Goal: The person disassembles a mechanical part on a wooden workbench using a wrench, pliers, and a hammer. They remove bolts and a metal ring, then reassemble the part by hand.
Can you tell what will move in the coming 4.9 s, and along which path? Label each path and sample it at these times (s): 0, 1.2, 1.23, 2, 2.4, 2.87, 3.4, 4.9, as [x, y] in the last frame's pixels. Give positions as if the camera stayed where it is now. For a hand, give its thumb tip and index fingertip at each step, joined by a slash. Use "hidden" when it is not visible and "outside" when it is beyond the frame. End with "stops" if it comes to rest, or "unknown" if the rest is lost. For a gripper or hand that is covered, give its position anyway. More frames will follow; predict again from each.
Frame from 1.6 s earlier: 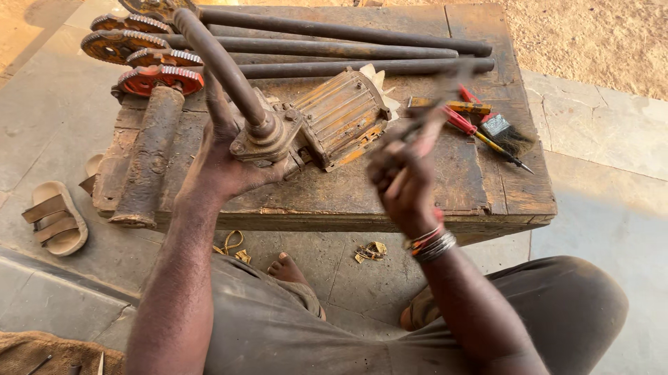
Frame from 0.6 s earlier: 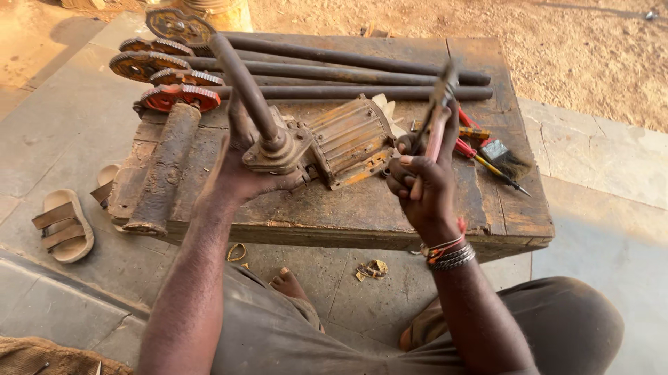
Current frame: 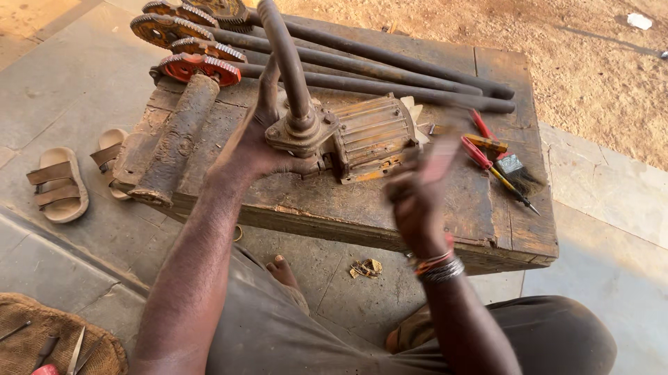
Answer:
red-handled screwdriver: [494, 171] [494, 171] [494, 171] [392, 210] [369, 211] [322, 226] [338, 237] [473, 156]
left hand: [317, 159]/[273, 60] [308, 168]/[266, 67] [309, 168]/[269, 69] [320, 168]/[300, 94] [320, 170]/[295, 92] [323, 171]/[290, 86] [325, 172]/[295, 87] [329, 144]/[313, 105]
right hand: [398, 176]/[422, 131] [435, 166]/[454, 149] [443, 164]/[457, 150] [473, 259]/[416, 241] [408, 265]/[386, 245] [310, 246]/[340, 234] [315, 251]/[333, 243] [430, 175]/[452, 168]

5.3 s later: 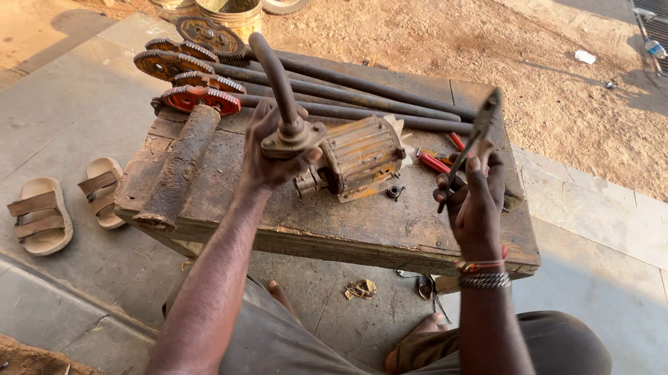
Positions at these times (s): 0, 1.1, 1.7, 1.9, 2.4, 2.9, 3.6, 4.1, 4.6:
pliers with pink and black handles: [475, 141] [380, 187] [432, 169] [395, 204] [406, 207] [454, 182] [460, 200] stops
yellow metal chisel: [456, 158] [456, 158] [456, 158] [456, 158] [456, 158] [456, 158] [449, 155] [387, 104] [349, 109]
pump housing with curved pipe: [293, 142] [296, 164] [297, 164] [297, 163] [293, 164] stops
left hand: [320, 153]/[305, 122] [311, 193]/[274, 105] [308, 198]/[282, 111] [312, 192]/[273, 108] [306, 191]/[269, 108] [306, 187]/[272, 105] [325, 186]/[271, 109] [307, 177]/[295, 146] [310, 184]/[298, 149]
right hand: [476, 166]/[480, 150] [371, 232]/[376, 185] [411, 219]/[427, 163] [346, 238]/[381, 179] [361, 237]/[398, 197] [443, 225]/[451, 180] [435, 158]/[434, 151] [384, 95]/[388, 92] [354, 101]/[381, 88]

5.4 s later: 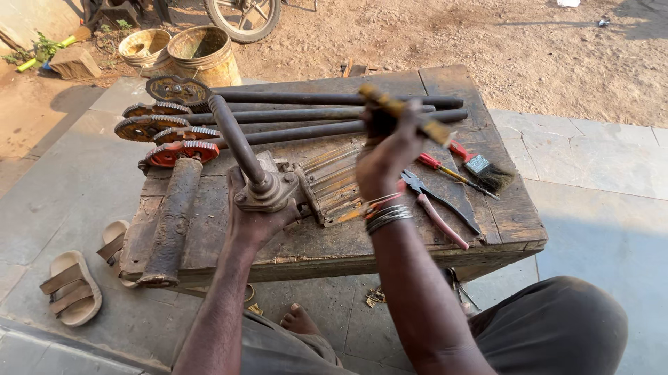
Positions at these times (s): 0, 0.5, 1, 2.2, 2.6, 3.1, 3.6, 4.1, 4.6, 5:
yellow metal chisel: [407, 115] [307, 137] [352, 109] [292, 144] [358, 119] [383, 104] [337, 128] [342, 116] [377, 143] [434, 198]
pump housing with curved pipe: [267, 191] [264, 195] [267, 192] [256, 199] [264, 196] [266, 197] [268, 195] [265, 199] [253, 189] [205, 178]
left hand: [294, 207]/[275, 178] [294, 204]/[274, 174] [293, 209]/[270, 176] [286, 213]/[274, 192] [293, 213]/[270, 186] [296, 214]/[259, 172] [300, 224]/[279, 178] [293, 225]/[260, 171] [280, 197]/[234, 163] [231, 173]/[220, 163]
right hand: [420, 96]/[399, 96] [312, 117]/[322, 124] [345, 101]/[338, 110] [290, 141]/[295, 137] [367, 104]/[359, 115] [415, 95]/[396, 98] [370, 93]/[353, 121] [363, 96]/[351, 105] [409, 131]/[391, 134] [440, 162]/[434, 177]

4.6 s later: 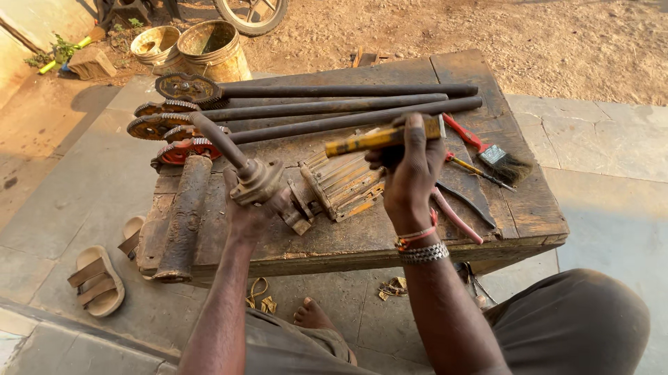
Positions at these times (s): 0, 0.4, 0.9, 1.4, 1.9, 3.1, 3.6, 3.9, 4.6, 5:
yellow metal chisel: [384, 138] [448, 191] [470, 162] [459, 172] stops
pump housing with curved pipe: [261, 185] [213, 175] [258, 197] [254, 194] stops
ribbed electric motor: [345, 183] [345, 183] [345, 183] [349, 176] [329, 186] [336, 196] stops
small metal ring: [391, 192] [391, 192] [391, 192] [391, 191] [390, 190] [397, 239] [397, 256] [413, 236] [402, 235] [396, 236]
left hand: [289, 192]/[242, 159] [240, 169]/[229, 159] [284, 171]/[227, 159] [335, 192]/[322, 152] [330, 206]/[306, 193] [331, 187]/[286, 152] [328, 190]/[289, 157] [303, 178]/[278, 158] [298, 180]/[283, 159] [297, 179]/[282, 159]
right hand: [419, 122]/[400, 126] [453, 153]/[446, 169] [426, 164]/[421, 146] [395, 194]/[406, 178] [388, 199]/[390, 183] [407, 246]/[404, 229] [394, 264]/[385, 238] [417, 243]/[413, 227] [400, 245]/[405, 227] [394, 246]/[401, 229]

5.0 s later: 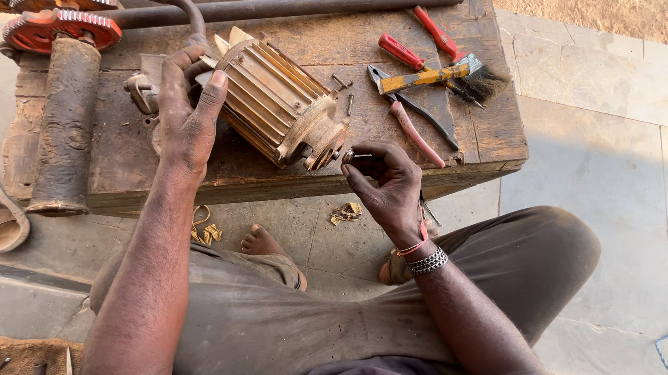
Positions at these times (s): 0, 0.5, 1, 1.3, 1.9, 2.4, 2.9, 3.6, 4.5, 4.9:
ribbed electric motor: [274, 102] [274, 102] [274, 102] [273, 102] [274, 103] [272, 102] [270, 102] [273, 101] [273, 83] [270, 84]
small metal ring: [348, 156] [346, 155] [340, 155] [333, 157] [334, 157] [335, 158] [329, 158] [333, 157] [315, 158] [305, 158]
left hand: [223, 79]/[201, 50] [224, 80]/[199, 50] [227, 83]/[200, 50] [227, 84]/[201, 51] [232, 85]/[204, 50] [230, 91]/[197, 50] [227, 90]/[192, 48] [234, 88]/[202, 47] [285, 185]/[246, 55] [302, 175]/[269, 84]
right hand: [345, 168]/[354, 149] [347, 168]/[352, 144] [339, 167]/[346, 150] [330, 168]/[342, 154] [333, 168]/[341, 154] [335, 169]/[340, 160] [297, 223]/[341, 157] [313, 212]/[339, 159] [315, 160]/[303, 85] [316, 159]/[300, 86]

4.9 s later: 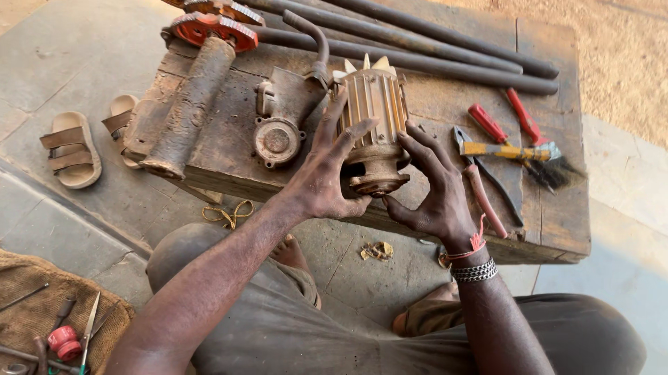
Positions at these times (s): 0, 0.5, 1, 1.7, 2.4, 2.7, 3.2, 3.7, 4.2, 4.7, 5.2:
ribbed electric motor: [373, 122] [371, 120] [371, 120] [372, 120] [372, 119] [373, 119] [372, 118] [374, 120] [385, 151] [377, 126] [386, 136]
small metal ring: [378, 193] [376, 195] [374, 194] [374, 194] [371, 191] [371, 191] [370, 188] [367, 188] [388, 194] [388, 94] [399, 109]
left hand: [367, 206]/[375, 122] [367, 198]/[370, 124] [364, 203]/[371, 124] [365, 199]/[371, 122] [360, 193]/[368, 124] [363, 195]/[367, 123] [348, 147]/[335, 83] [358, 134]/[372, 106] [345, 98]/[377, 117] [317, 48]/[324, 60] [350, 89]/[367, 87]
right hand: [390, 196]/[401, 131] [387, 195]/[398, 137] [384, 195]/[397, 136] [387, 193]/[400, 137] [383, 190]/[400, 140] [384, 189]/[401, 138] [404, 203]/[419, 134] [382, 182]/[412, 132] [400, 193]/[418, 138] [404, 151]/[424, 102] [420, 155]/[418, 123]

